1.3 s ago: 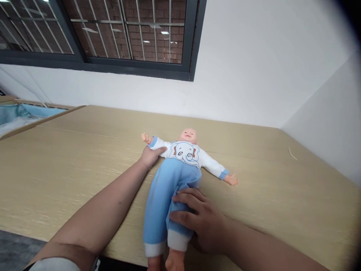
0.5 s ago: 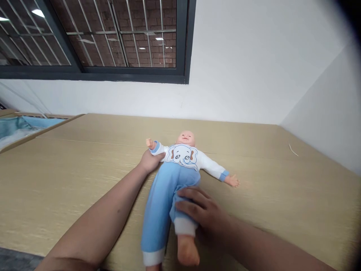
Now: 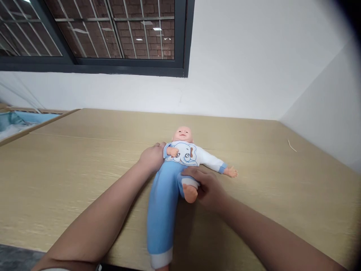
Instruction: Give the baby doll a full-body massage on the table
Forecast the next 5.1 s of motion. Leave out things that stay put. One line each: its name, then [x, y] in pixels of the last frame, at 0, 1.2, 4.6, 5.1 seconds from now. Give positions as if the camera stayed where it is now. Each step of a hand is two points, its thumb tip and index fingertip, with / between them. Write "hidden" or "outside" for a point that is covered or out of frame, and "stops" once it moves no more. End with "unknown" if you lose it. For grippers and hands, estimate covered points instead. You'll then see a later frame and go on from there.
baby doll in blue and white outfit: [177, 170] [176, 172] [191, 178] [187, 180]
left hand: [172, 158]/[167, 153] [126, 133]/[146, 141] [177, 157]/[178, 162] [172, 167]/[166, 174]
right hand: [186, 186]/[182, 176] [185, 263]/[169, 234] [204, 160]/[206, 173] [203, 168]/[210, 171]

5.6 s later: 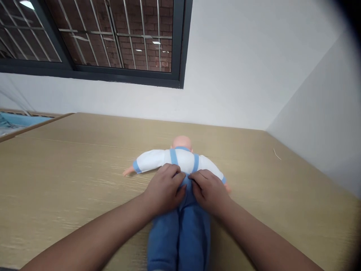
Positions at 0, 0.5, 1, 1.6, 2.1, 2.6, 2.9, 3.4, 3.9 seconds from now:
left hand: [183, 185]/[183, 183] [180, 177]/[182, 175] [180, 173]/[182, 167] [177, 170]/[180, 160] [177, 171]/[181, 158] [178, 173]/[180, 156] [177, 173]/[180, 156] [175, 169]/[175, 156] [174, 171]/[175, 154]
right hand: [195, 183]/[189, 181] [191, 179]/[189, 177] [191, 176]/[188, 169] [188, 176]/[189, 163] [187, 176]/[188, 160] [187, 178]/[189, 158] [187, 178]/[191, 157] [190, 175]/[193, 160] [191, 177]/[194, 156]

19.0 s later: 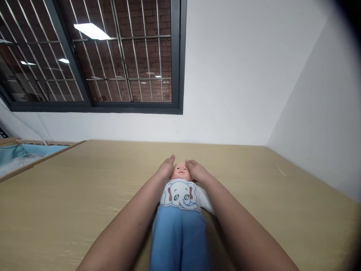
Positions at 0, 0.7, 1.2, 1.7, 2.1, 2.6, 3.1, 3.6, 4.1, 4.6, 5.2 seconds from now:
right hand: [186, 160]/[185, 165] [181, 167]/[182, 163] [185, 169]/[183, 163] [180, 169]/[183, 164] [184, 168]/[183, 164] [181, 170]/[183, 164] [185, 169]/[183, 164] [180, 170]/[183, 164] [185, 168]/[182, 163] [181, 170]/[183, 164] [184, 169]/[182, 163]

